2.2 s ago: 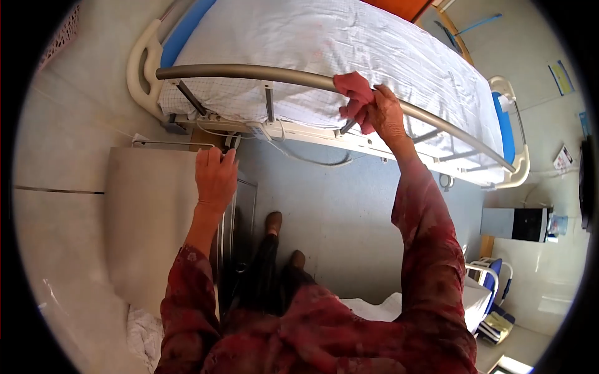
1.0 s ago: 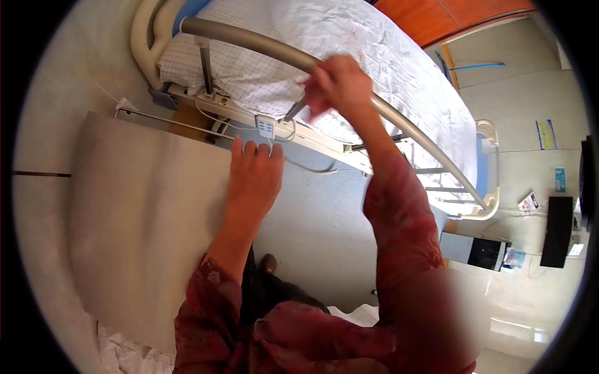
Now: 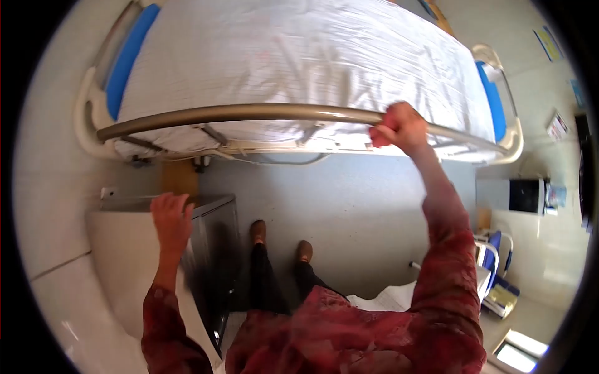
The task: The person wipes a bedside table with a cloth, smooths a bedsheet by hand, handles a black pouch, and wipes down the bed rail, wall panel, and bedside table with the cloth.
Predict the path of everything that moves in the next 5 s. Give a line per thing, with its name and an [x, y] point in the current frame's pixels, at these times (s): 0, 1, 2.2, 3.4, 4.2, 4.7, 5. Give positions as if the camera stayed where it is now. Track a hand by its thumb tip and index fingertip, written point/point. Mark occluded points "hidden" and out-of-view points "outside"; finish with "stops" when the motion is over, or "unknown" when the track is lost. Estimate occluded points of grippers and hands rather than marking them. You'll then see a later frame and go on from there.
red cleaning cloth: [382, 132] [131, 118] [424, 138] [472, 135] [486, 138] [501, 145] [499, 142]
left hand: [189, 206]/[185, 196] [180, 204]/[176, 195] [185, 204]/[184, 204] [219, 160]/[215, 146] [405, 92]/[398, 97] stops
right hand: [372, 127]/[384, 111] [105, 143]/[103, 128] [413, 136]/[422, 125] [463, 137]/[473, 128] [488, 133]/[490, 134] [509, 135]/[508, 138] [504, 131]/[503, 138]

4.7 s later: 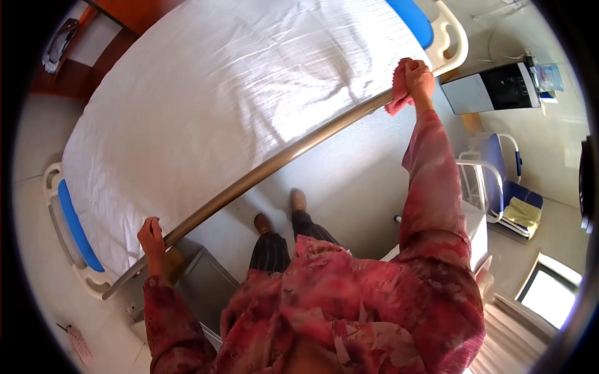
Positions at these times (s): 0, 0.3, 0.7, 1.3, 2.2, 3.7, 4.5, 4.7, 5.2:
red cleaning cloth: [401, 86] [393, 84] [351, 112] [213, 203] [415, 87] [201, 214] [401, 86] [408, 86] [361, 106]
left hand: [154, 219]/[158, 221] [154, 219]/[157, 220] [153, 222]/[155, 225] [152, 227]/[154, 231] [154, 221]/[155, 224] [150, 224]/[153, 226] [152, 222]/[156, 224] [150, 220]/[151, 227] [147, 232]/[150, 235]
right hand: [407, 61]/[412, 64] [391, 63]/[400, 70] [336, 93]/[354, 98] [206, 223]/[200, 218] [408, 85]/[402, 90] [172, 245]/[172, 242] [410, 72]/[411, 73] [407, 59]/[413, 68] [348, 99]/[357, 90]

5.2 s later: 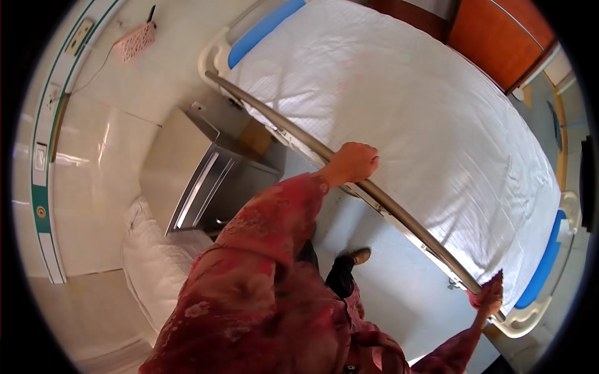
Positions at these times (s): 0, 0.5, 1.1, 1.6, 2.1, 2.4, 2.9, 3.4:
red cleaning cloth: [486, 291] [362, 186] [242, 99] [212, 83] [217, 87] [186, 79] [168, 140] [171, 135]
left hand: [375, 159]/[369, 160] [296, 139]/[298, 135] [188, 142]/[183, 137] [189, 139]/[183, 132] [189, 139]/[183, 133] [188, 140]/[182, 134] [185, 142]/[180, 137] [171, 131]/[162, 129]
right hand: [493, 283]/[496, 284] [350, 178]/[352, 165] [233, 100]/[224, 88] [202, 79]/[201, 69] [198, 76]/[198, 69] [172, 80]/[171, 77] [193, 91]/[187, 78] [207, 85]/[212, 78]

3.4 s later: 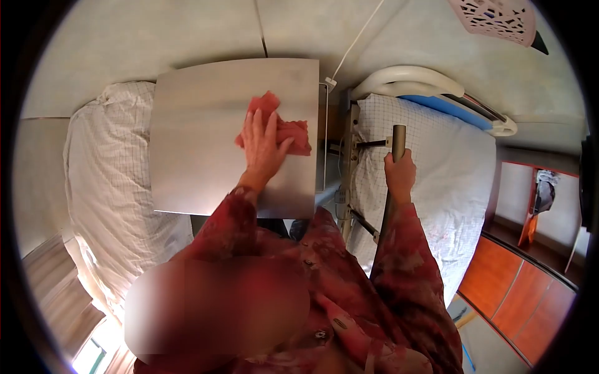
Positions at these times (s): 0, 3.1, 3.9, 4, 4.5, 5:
red cleaning cloth: [277, 129] [179, 77] [189, 77] [171, 80] [184, 77] [215, 72]
left hand: [286, 137]/[276, 114] [183, 72]/[188, 66] [183, 74]/[189, 71] [170, 75]/[176, 71] [186, 72]/[194, 70] [209, 69]/[215, 66]

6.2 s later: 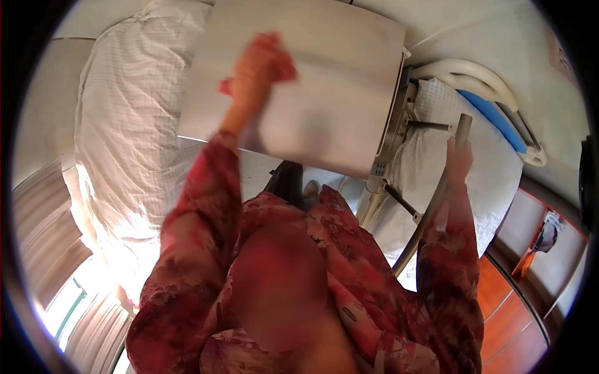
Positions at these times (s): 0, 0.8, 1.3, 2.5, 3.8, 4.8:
red cleaning cloth: [271, 63] [212, 133] [240, 150] [398, 116] [371, 145] outside
left hand: [279, 63]/[285, 59] [208, 132]/[212, 124] [235, 134]/[248, 124] [398, 124]/[404, 115] [387, 169]/[386, 165] outside

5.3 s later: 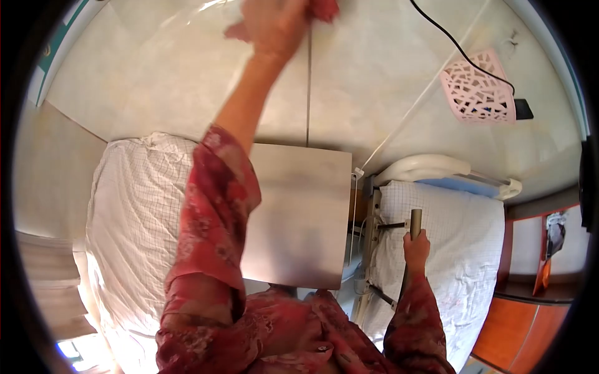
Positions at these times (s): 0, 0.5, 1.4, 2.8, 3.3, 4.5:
red cleaning cloth: [304, 11] [258, 78] hidden hidden hidden [254, 151]
left hand: [306, 5]/outside [252, 84]/[254, 76] unknown

